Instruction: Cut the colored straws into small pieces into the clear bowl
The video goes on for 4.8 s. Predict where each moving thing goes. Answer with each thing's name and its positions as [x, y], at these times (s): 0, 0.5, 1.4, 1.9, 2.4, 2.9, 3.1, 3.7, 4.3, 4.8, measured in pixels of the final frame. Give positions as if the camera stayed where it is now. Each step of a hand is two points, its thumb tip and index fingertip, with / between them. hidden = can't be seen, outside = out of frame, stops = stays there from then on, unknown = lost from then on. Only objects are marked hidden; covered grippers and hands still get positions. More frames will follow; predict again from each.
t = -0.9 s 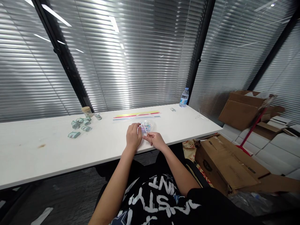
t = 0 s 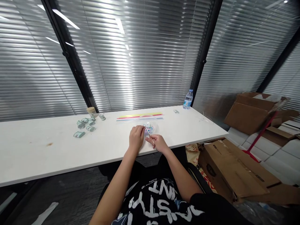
metal scissors: [150, 137] [150, 137] [150, 136] [152, 135] [166, 125] [170, 112] [166, 110] [158, 112] [161, 110] [158, 108]
red straw: [140, 117] [140, 117] [140, 117] [140, 117] [140, 117] [140, 117] [140, 117] [140, 117] [139, 117] [119, 105]
left hand: [144, 129]/[145, 128] [144, 129]/[145, 128] [144, 129]/[145, 128] [143, 128]/[144, 128] [144, 127]/[143, 128] [140, 131]/[141, 127] [136, 139]/[136, 133] [132, 138]/[130, 135] [133, 139]/[132, 135] [135, 140]/[133, 134]
right hand: [146, 138]/[153, 144] [145, 138]/[151, 144] [145, 139]/[150, 144] [148, 136]/[152, 142] [161, 126]/[163, 129] [167, 115]/[168, 115] [165, 113]/[165, 112] [162, 114]/[161, 114] [164, 110]/[163, 111] [162, 111]/[159, 109]

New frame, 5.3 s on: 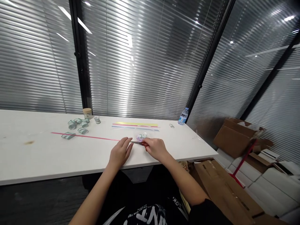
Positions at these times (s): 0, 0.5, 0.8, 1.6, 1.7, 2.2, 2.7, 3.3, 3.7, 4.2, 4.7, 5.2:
metal scissors: [140, 143] [150, 146] [147, 147] [144, 149] [144, 149] [144, 149] [144, 148] [146, 147] stops
red straw: [96, 137] [91, 152] [97, 150] [100, 147] [100, 146] [98, 146] [96, 147] [97, 142] stops
right hand: [147, 144]/[143, 143] [144, 145]/[142, 146] [141, 149]/[140, 152] [138, 150]/[140, 156] [138, 150]/[140, 156] [138, 150]/[141, 156] [139, 149]/[142, 157] [141, 146]/[142, 155] stops

